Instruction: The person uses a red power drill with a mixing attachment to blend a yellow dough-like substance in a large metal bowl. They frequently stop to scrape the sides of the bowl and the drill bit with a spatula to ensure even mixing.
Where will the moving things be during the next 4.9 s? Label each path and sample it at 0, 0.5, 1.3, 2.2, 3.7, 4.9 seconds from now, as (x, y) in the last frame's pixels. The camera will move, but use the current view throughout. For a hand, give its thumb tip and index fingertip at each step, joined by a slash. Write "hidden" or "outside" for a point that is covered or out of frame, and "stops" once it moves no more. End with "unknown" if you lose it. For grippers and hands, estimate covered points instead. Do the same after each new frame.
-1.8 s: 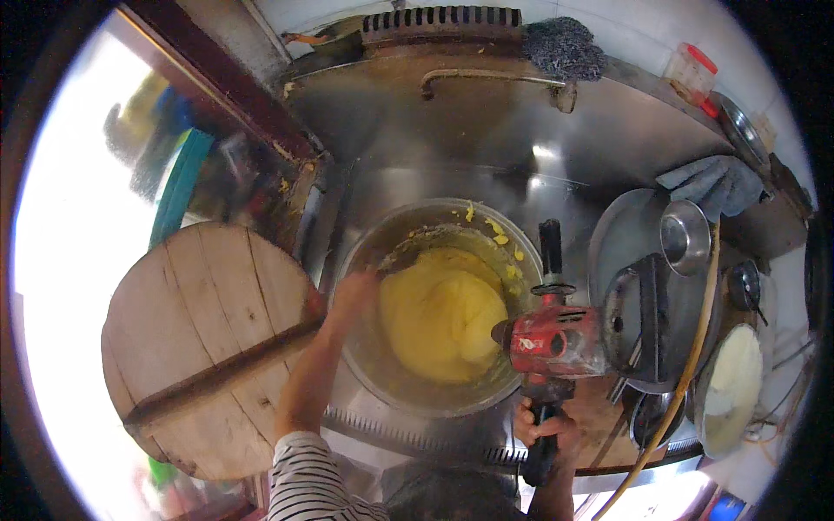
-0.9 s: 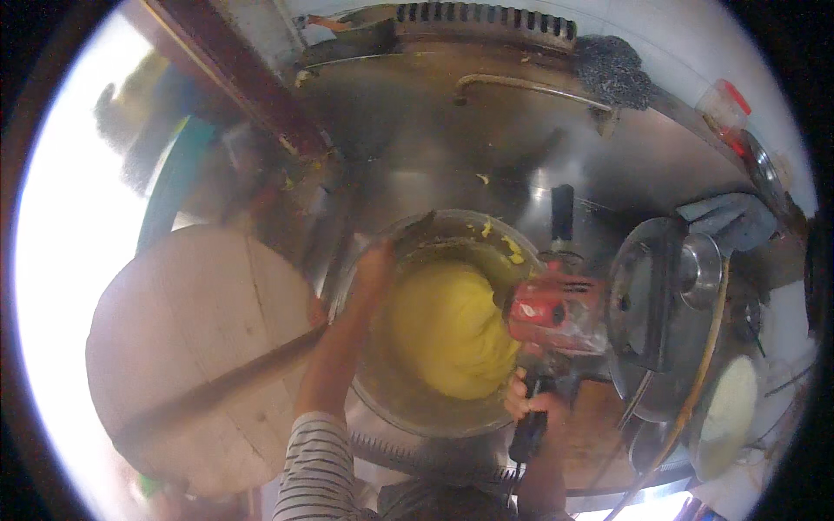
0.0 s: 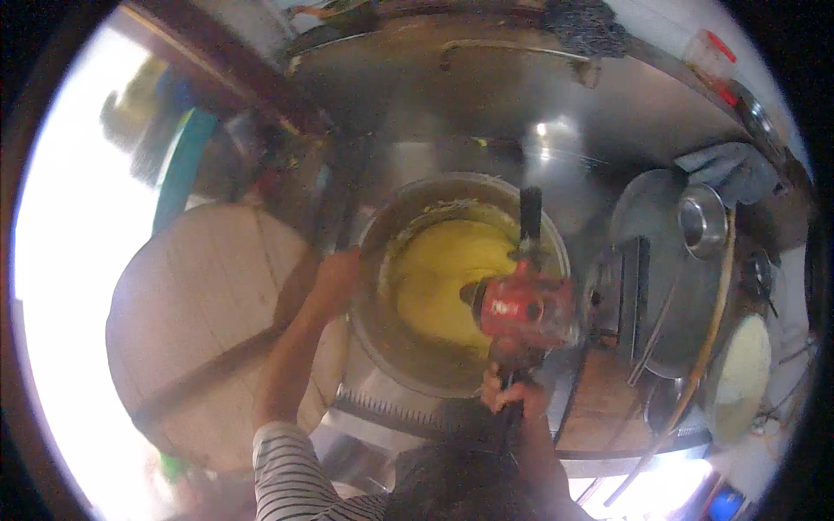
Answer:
red power drill mixer: (528, 310) (536, 269) (553, 332) (552, 286) (550, 257) (487, 246)
metal spatula with wooden handle: (370, 247) (428, 246) (508, 247) (392, 358) (425, 372) (534, 313)
left hand: (358, 270)/(359, 263) (370, 309)/(363, 299) (494, 229)/(490, 228) (385, 369)/(386, 361) (418, 388)/(413, 385) (506, 368)/(513, 362)
right hand: (510, 395)/(496, 371) (516, 362)/(507, 334) (534, 416)/(516, 394) (544, 387)/(532, 357) (546, 355)/(533, 328) (493, 348)/(479, 331)

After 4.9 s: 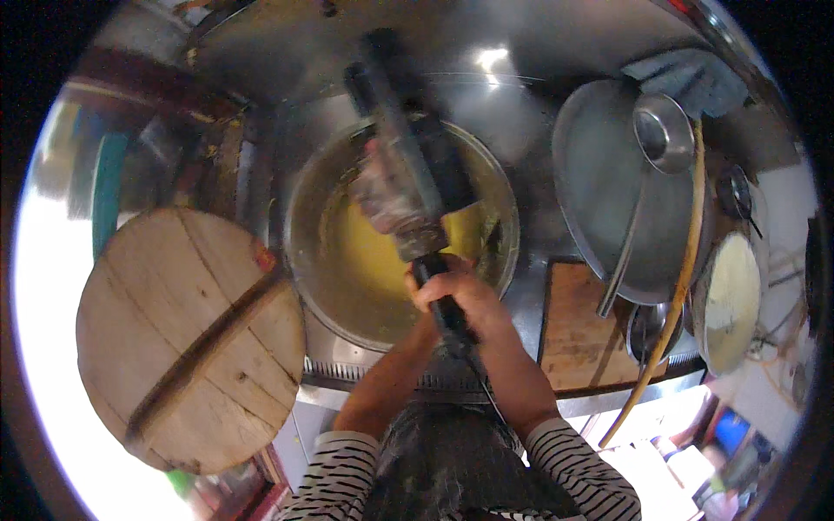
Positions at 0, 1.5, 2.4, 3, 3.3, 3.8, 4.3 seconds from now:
red power drill mixer: (401, 182) (442, 190) (383, 283) (404, 247) (458, 261) (403, 287) (423, 264)
metal spatula with wooden handle: (489, 247) (340, 370) (361, 388) stops
left hand: (468, 310)/(475, 303) (341, 408)/(336, 392) (337, 196)/(340, 190) (390, 138)/(387, 142) (435, 148)/(425, 153) (336, 195)/(321, 184) (412, 161)/(410, 166)
right hand: (427, 295)/(412, 278) (456, 298)/(438, 267) (417, 367)/(408, 346) (428, 347)/(429, 343) (463, 378)/(458, 373) (423, 329)/(424, 318) (436, 353)/(445, 359)

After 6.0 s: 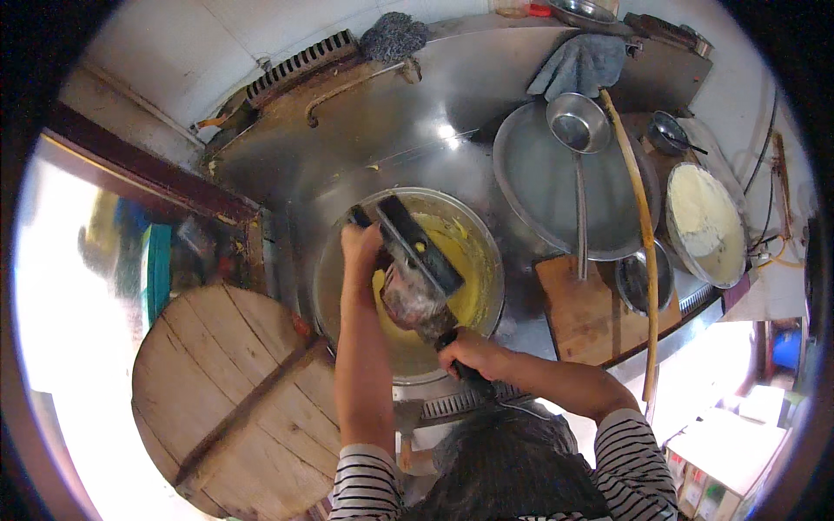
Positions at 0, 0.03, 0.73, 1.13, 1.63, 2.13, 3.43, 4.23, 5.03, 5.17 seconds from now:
red power drill mixer: (414, 287) (410, 290) (415, 284) (410, 305) (390, 295) (404, 309) (402, 283) (419, 281) (373, 304) (391, 298)
left hand: (382, 222)/(379, 226) (371, 226)/(370, 230) (401, 217)/(398, 220) (386, 242)/(379, 239) (354, 230)/(347, 228) (375, 251)/(373, 255) (372, 213)/(373, 214) (411, 235)/(405, 235) (336, 236)/(330, 238) (364, 224)/(362, 232)
right hand: (442, 363)/(448, 364) (437, 364)/(442, 363) (443, 364)/(456, 372) (437, 380)/(445, 380) (426, 348)/(436, 350) (446, 392)/(458, 396) (420, 366)/(426, 367) (438, 367)/(446, 369) (410, 355)/(418, 355) (421, 358)/(429, 360)

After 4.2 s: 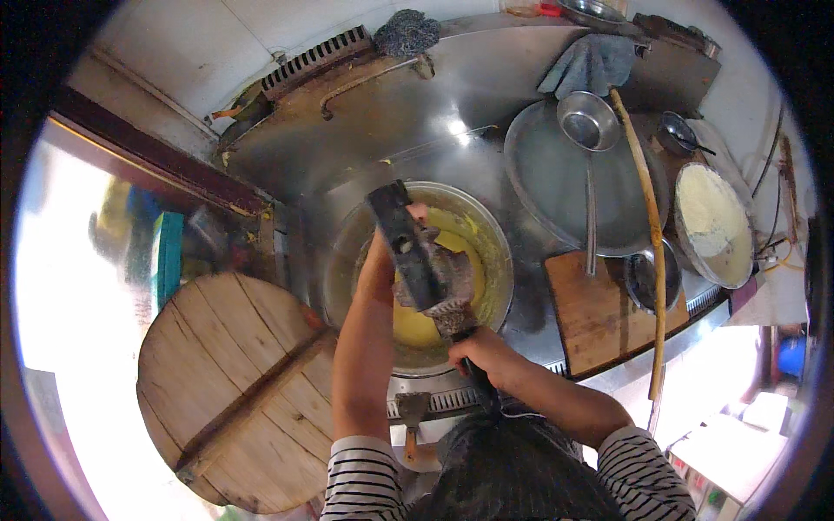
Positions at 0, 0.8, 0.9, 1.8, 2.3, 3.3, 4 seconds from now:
red power drill mixer: (434, 272) (387, 294) (405, 289) (388, 295) (437, 277) (417, 287) (413, 305)
left hand: (428, 228)/(422, 228) (353, 226)/(347, 228) (381, 216)/(379, 224) (344, 227)/(334, 227) (412, 209)/(412, 214) (382, 220)/(377, 228) (361, 241)/(343, 240)
right hand: (450, 358)/(457, 361) (422, 346)/(430, 347) (433, 350)/(441, 352) (422, 349)/(425, 347) (456, 359)/(462, 362) (446, 349)/(449, 345) (446, 364)/(445, 356)

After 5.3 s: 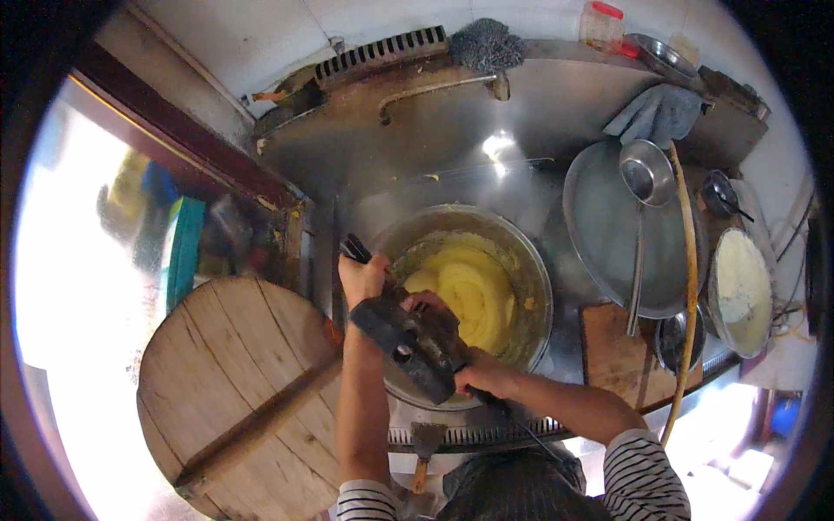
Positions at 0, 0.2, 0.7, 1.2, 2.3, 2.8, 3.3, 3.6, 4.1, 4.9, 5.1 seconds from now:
red power drill mixer: (425, 332) (425, 327) (497, 326) (473, 294) (475, 304) (471, 330) (477, 331) (435, 340) (484, 325) (441, 435) (453, 418)
left hand: (380, 254)/(373, 253) (383, 245)/(380, 251) (477, 245)/(465, 251) (429, 226)/(403, 223) (413, 245)/(386, 240) (455, 244)/(447, 248) (451, 251)/(437, 243) (402, 254)/(391, 253) (473, 252)/(477, 249) (344, 419)/(341, 423) (354, 406)/(350, 414)
right hand: (455, 390)/(458, 386) (457, 384)/(466, 384) (501, 411)/(509, 411) (487, 357)/(487, 352) (501, 364)/(504, 366) (487, 402)/(493, 401) (486, 407)/(491, 408) (460, 391)/(459, 381) (495, 409)/(500, 403) (499, 441)/(492, 411) (516, 423)/(506, 393)

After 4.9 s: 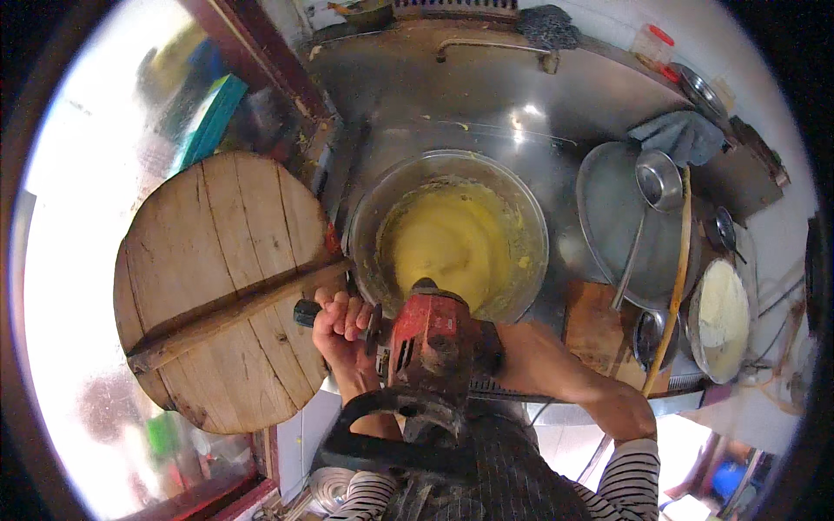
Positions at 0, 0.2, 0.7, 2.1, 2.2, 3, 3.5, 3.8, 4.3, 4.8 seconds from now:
red power drill mixer: (427, 344) (443, 331) (454, 333) (462, 331) (453, 333) (488, 241) (449, 279) (436, 256) (518, 270) (433, 258)
left hand: (333, 305)/(328, 311) (347, 295)/(339, 304) (352, 296)/(345, 304) (370, 282)/(359, 285) (353, 287)/(344, 292) (401, 225)/(400, 237) (410, 203)/(403, 202) (422, 168)/(421, 174) (525, 197)/(517, 198) (413, 177)/(400, 171)
right hand: (483, 366)/(481, 335) (501, 355)/(495, 324) (513, 355)/(508, 331) (510, 360)/(509, 339) (496, 360)/(493, 337) (553, 267)/(565, 263) (467, 328)/(467, 322) (456, 322)/(467, 325) (499, 343)/(498, 346) (447, 321)/(453, 320)

